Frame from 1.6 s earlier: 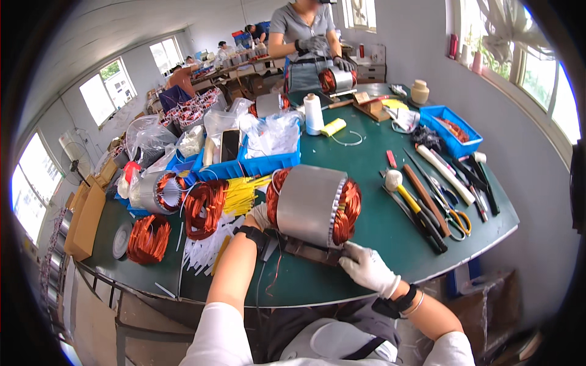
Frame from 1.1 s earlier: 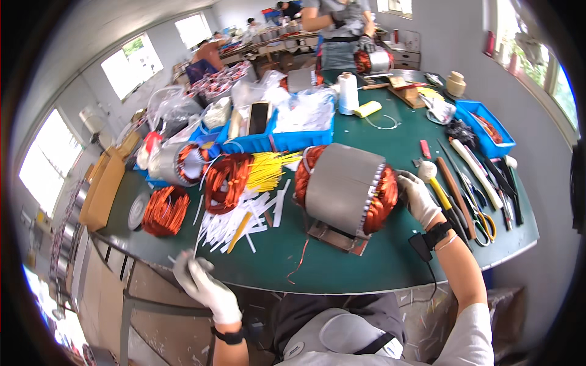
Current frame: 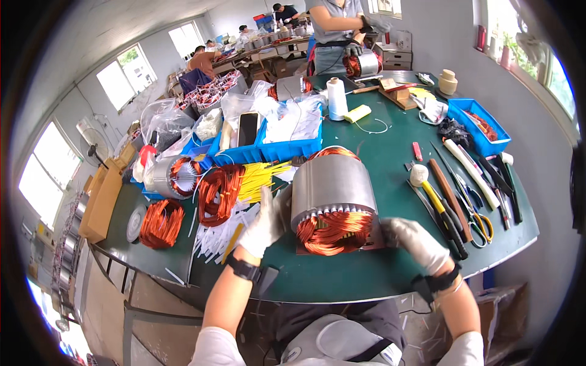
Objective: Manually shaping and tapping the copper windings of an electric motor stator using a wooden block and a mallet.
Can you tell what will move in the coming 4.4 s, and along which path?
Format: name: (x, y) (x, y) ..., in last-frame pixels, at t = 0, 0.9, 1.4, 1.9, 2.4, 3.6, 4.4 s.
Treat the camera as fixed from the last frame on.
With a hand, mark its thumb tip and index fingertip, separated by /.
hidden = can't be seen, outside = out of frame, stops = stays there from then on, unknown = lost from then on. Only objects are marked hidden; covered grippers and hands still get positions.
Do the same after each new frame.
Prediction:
brown wooden stick: (451, 199) (450, 191) (450, 188) (464, 195) (399, 264) (332, 300) (304, 189)
white mallet with yellow and black handle: (436, 203) (436, 203) (437, 199) (456, 195) (425, 261) (389, 301) (446, 224)
left hand: (268, 190)/(311, 184) (260, 74)/(251, 50) (305, 282)/(299, 247) (298, 278)/(284, 260) (372, 280)/(384, 278) (322, 321)/(336, 340) (325, 240)/(288, 227)
right hand: (394, 223)/(383, 223) (397, 120)/(387, 115) (455, 240)/(461, 212) (472, 237)/(473, 226) (424, 341)/(427, 318) (407, 328)/(411, 316) (443, 247)/(436, 242)

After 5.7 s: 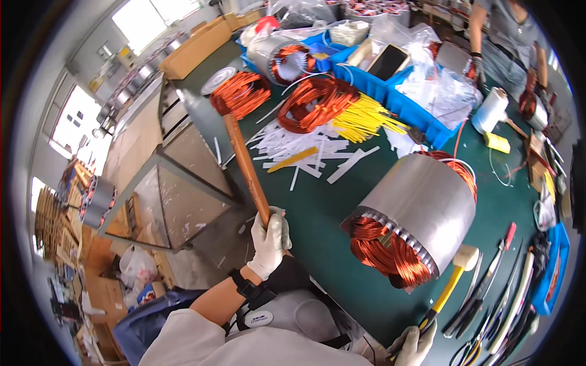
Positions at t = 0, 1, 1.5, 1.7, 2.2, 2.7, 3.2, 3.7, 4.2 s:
brown wooden stick: (247, 169) (327, 141) (311, 143) (313, 147) (442, 196) (431, 273) (320, 301) (333, 293) (331, 303)
white mallet with yellow and black handle: (447, 293) (448, 292) (449, 295) (450, 291) (451, 289) (446, 292) (431, 364) (343, 332) (361, 328)
left hand: (276, 212)/(281, 215) (306, 193)/(313, 198) (304, 197)/(311, 196) (308, 203)/(310, 196) (374, 234)/(364, 196) (382, 224)/(404, 211) (265, 309)/(274, 322) (300, 304)/(293, 331) (303, 308)/(288, 332)
right hand: (414, 330)/(426, 312) (414, 323)/(426, 312) (416, 316)/(431, 307) (415, 314)/(427, 307) (418, 308)/(428, 300) (420, 308)/(423, 304) outside/(413, 362) (336, 365)/(354, 357) outside/(368, 356)

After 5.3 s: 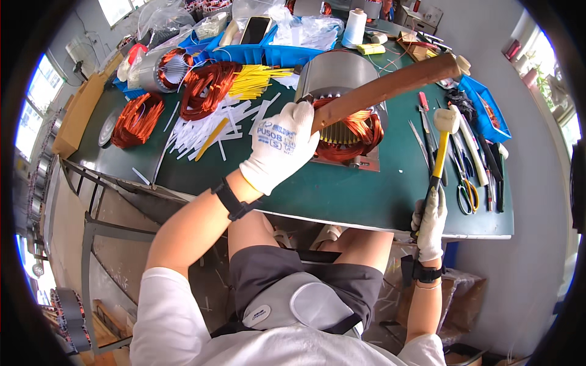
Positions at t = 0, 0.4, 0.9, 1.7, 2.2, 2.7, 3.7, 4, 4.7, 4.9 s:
brown wooden stick: (383, 89) (368, 106) (324, 203) (323, 214) (311, 204) (268, 100) (383, 117) (386, 127) (325, 215) (324, 213)
white mallet with yellow and black handle: (440, 157) (451, 167) (536, 271) (498, 228) (419, 229) (454, 168) (439, 153) (446, 154) (363, 222) (400, 205)
left hand: (310, 128)/(303, 111) (314, 148)/(306, 135) (300, 239)/(319, 265) (304, 247)/(317, 276) (294, 263)/(292, 267) (301, 186)/(278, 178) (316, 112)/(320, 94) (343, 126)/(343, 100) (307, 240)/(321, 270) (307, 236)/(317, 268)
right hand: (435, 188)/(430, 181) (439, 201)/(435, 192) (464, 285)/(446, 259) (443, 278)/(427, 267) (403, 269)/(400, 248) (436, 208)/(432, 198) (428, 180)/(424, 183) (437, 182)/(430, 182) (403, 273)/(412, 255) (406, 275)/(414, 236)

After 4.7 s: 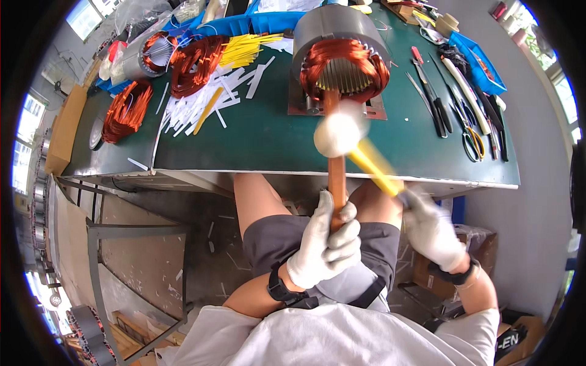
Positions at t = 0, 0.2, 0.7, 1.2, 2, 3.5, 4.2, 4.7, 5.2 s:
brown wooden stick: (336, 163) (334, 161) (268, 146) (357, 18) (318, 165) (242, 91) (376, 36) (343, 181) (339, 165)
white mallet with yellow and black handle: (375, 168) (413, 140) (451, 117) (450, 104) (550, 192) (465, 112) (454, 104) (520, 144) (446, 173)
left hand: (322, 193)/(341, 223) (320, 190)/(337, 221) (300, 203)/(300, 218) (309, 69)/(295, 53) (299, 212)/(322, 238) (309, 154)/(293, 163) (307, 75)/(310, 40) (303, 227)/(319, 248) (324, 205)/(340, 238)
right hand: (425, 218)/(432, 197) (432, 214)/(433, 172) (444, 164)/(440, 151) (448, 134)/(436, 131) (537, 209)/(519, 196) (453, 154)/(444, 149) (448, 133)/(437, 135) (501, 185)/(490, 175) (437, 227)/(440, 206)

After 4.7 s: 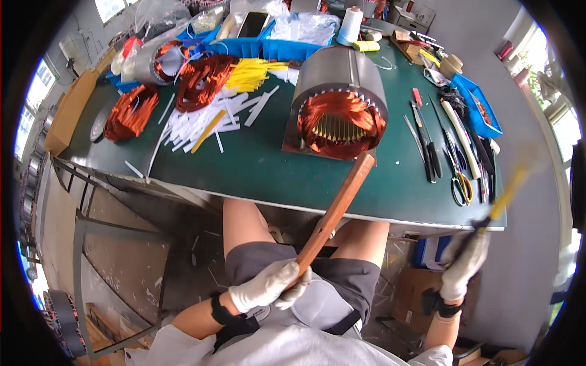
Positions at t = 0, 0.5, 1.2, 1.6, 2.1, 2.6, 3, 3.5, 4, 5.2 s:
steel motor stator with copper windings: (341, 103) (341, 103) (341, 103) (341, 103) (346, 99) (345, 99) (348, 96) (351, 92) (353, 91) (333, 119)
rusty metal stator stand: (325, 152) (325, 152) (325, 152) (325, 152) (325, 152) (325, 152) (325, 152) (325, 152) (325, 152) (330, 171)
brown wooden stick: (331, 220) (328, 206) (296, 245) (359, 254) (449, 143) stops
white mallet with yellow and black handle: (505, 197) (427, 224) (453, 156) (454, 149) stops
left hand: (288, 257)/(300, 278) (310, 238)/(321, 271) (270, 278)/(290, 270) (315, 269)/(338, 271) (329, 138)/(326, 102) (339, 133)/(334, 99) (336, 133)/(328, 101) (344, 132)/(350, 95) (344, 130)/(347, 95) (294, 138)/(304, 129)
right hand: (482, 234)/(473, 224) (414, 270)/(419, 251) (453, 194)/(459, 185) (409, 209)/(407, 192) (454, 178)/(462, 164) (398, 175)/(406, 161) (397, 176)/(404, 162) (398, 175)/(404, 163) (398, 175)/(405, 163) (351, 170)/(353, 166)

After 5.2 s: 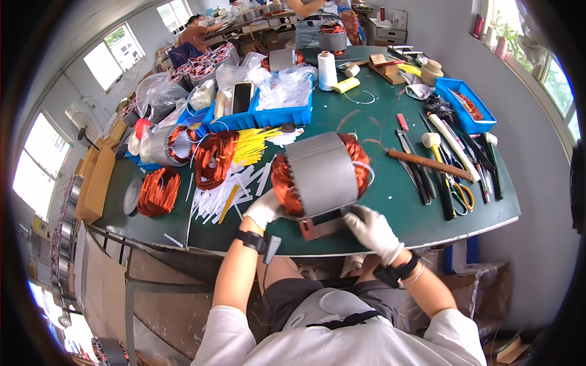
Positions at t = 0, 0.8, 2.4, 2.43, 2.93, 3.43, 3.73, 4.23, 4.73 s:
steel motor stator with copper windings: (321, 174) (297, 179) (304, 179) (306, 179) (315, 177) (321, 178) (319, 178) (312, 177) (310, 179)
white plastic rod: (456, 147) (456, 147) (456, 147) (456, 147) (455, 141) (483, 129) (408, 158) (380, 151) (409, 144)
left hand: (294, 198)/(301, 187) (280, 195)/(285, 180) (288, 196)/(290, 174) (291, 199)/(293, 175) (288, 197)/(293, 181) (259, 194)/(260, 189) (295, 207)/(294, 200) (280, 201)/(286, 205) (268, 197)/(275, 198)
right hand: (344, 216)/(348, 209) (367, 104)/(351, 91) (367, 205)/(359, 192) (372, 212)/(364, 200) (471, 164)/(472, 160) (483, 178)/(490, 164) (391, 237)/(418, 201) (368, 238)/(375, 205) (384, 221)/(404, 184)

